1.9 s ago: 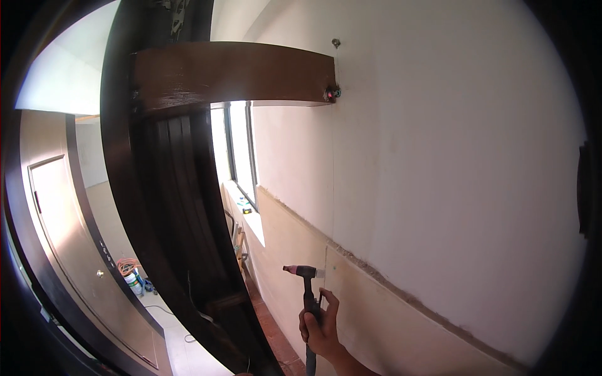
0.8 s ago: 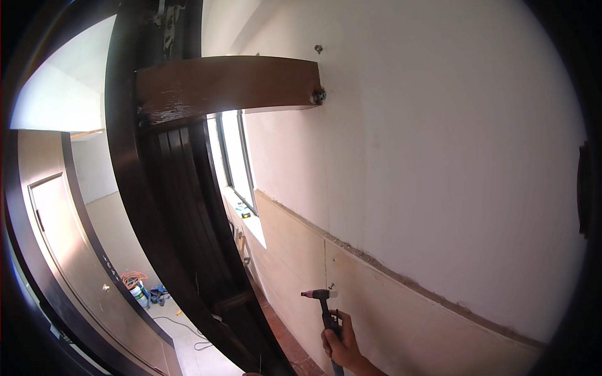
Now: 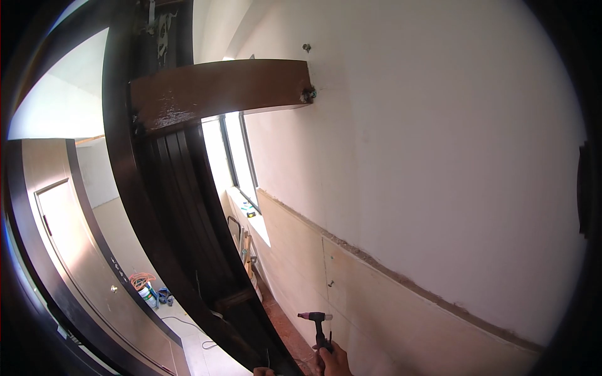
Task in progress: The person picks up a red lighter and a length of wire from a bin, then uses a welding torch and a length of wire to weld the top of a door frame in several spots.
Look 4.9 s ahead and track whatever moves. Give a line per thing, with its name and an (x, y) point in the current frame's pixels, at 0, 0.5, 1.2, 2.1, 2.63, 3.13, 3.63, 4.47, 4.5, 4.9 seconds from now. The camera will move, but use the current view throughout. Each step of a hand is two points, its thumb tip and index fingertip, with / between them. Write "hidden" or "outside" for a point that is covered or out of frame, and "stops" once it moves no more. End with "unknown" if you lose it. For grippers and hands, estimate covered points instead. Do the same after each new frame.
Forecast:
black welding torch with pink nozzle: (321, 337) (316, 354) (305, 359) (297, 360) (302, 350) (298, 332) (262, 258) (179, 138) (175, 138) (165, 138)
thin length of welding wire: (268, 358) (281, 357) (283, 360) (278, 359) (245, 359) (145, 354) (117, 207) (133, 146) stops
left hand: (268, 370)/(272, 373) (282, 370)/(283, 370) (285, 372)/(286, 371) (279, 372)/(279, 369) (247, 373)/(249, 373) (164, 358)/(171, 365) (122, 225)/(129, 245) (135, 163)/(142, 179) stops
right hand: (322, 347)/(317, 350) (318, 362)/(310, 367) (308, 368)/(303, 373) (298, 373)/(298, 371) (302, 360)/(298, 363) (300, 341)/(293, 343) (265, 277)/(251, 277) (182, 165)/(197, 142) (181, 164)/(197, 139) (168, 167)/(181, 127)

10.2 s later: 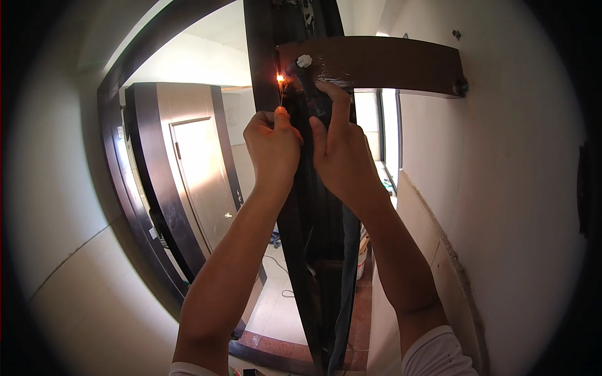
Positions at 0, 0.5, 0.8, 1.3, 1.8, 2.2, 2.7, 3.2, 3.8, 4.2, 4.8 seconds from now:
right hand: (315, 123)/(327, 92) (313, 124)/(321, 90) (317, 119)/(329, 88) (316, 124)/(324, 89) (318, 121)/(332, 90) (318, 120)/(335, 90) (317, 125)/(327, 95) (315, 125)/(331, 95) (315, 125)/(331, 96) (313, 129)/(327, 97) (310, 134)/(323, 98)

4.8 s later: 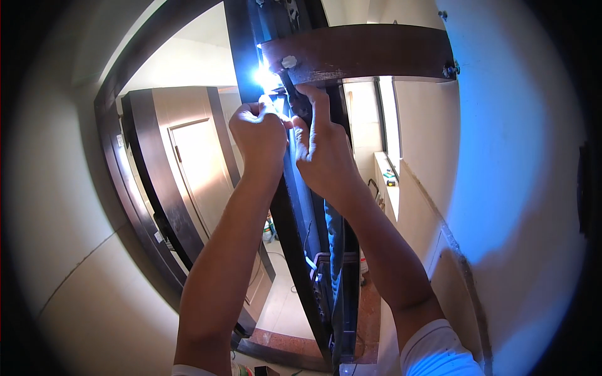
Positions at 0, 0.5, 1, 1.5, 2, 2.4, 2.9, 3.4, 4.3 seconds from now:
black welding torch with pink nozzle: (294, 96) (296, 96) (301, 96) (291, 101) (299, 93) (297, 110) (211, 311) (211, 319) (226, 319)
thin length of welding wire: (264, 92) (264, 90) (261, 97) (246, 124) (220, 237) (207, 307) hidden hidden hidden
left hand: (264, 99)/(274, 111) (263, 97)/(273, 112) (261, 107)/(269, 118) (247, 132)/(253, 139) (216, 241)/(223, 248) (207, 313)/(214, 315) (223, 327)/(231, 324) (211, 326)/(217, 325) (216, 333)/(220, 337)
right hand: (297, 129)/(307, 92) (297, 123)/(311, 92) (301, 122)/(316, 92) (297, 128)/(306, 94) (304, 121)/(314, 88) (300, 141)/(315, 108) (221, 328)/(226, 317) (254, 274)/(261, 256) (294, 192)/(309, 204)

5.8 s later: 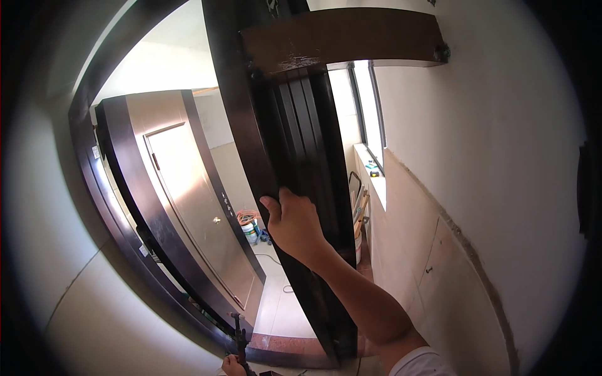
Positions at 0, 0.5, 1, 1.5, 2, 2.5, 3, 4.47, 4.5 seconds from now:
black welding torch with pink nozzle: (239, 336) (240, 339) (244, 338) (244, 337) (246, 337) (246, 337) (246, 340) (249, 345) (249, 345)

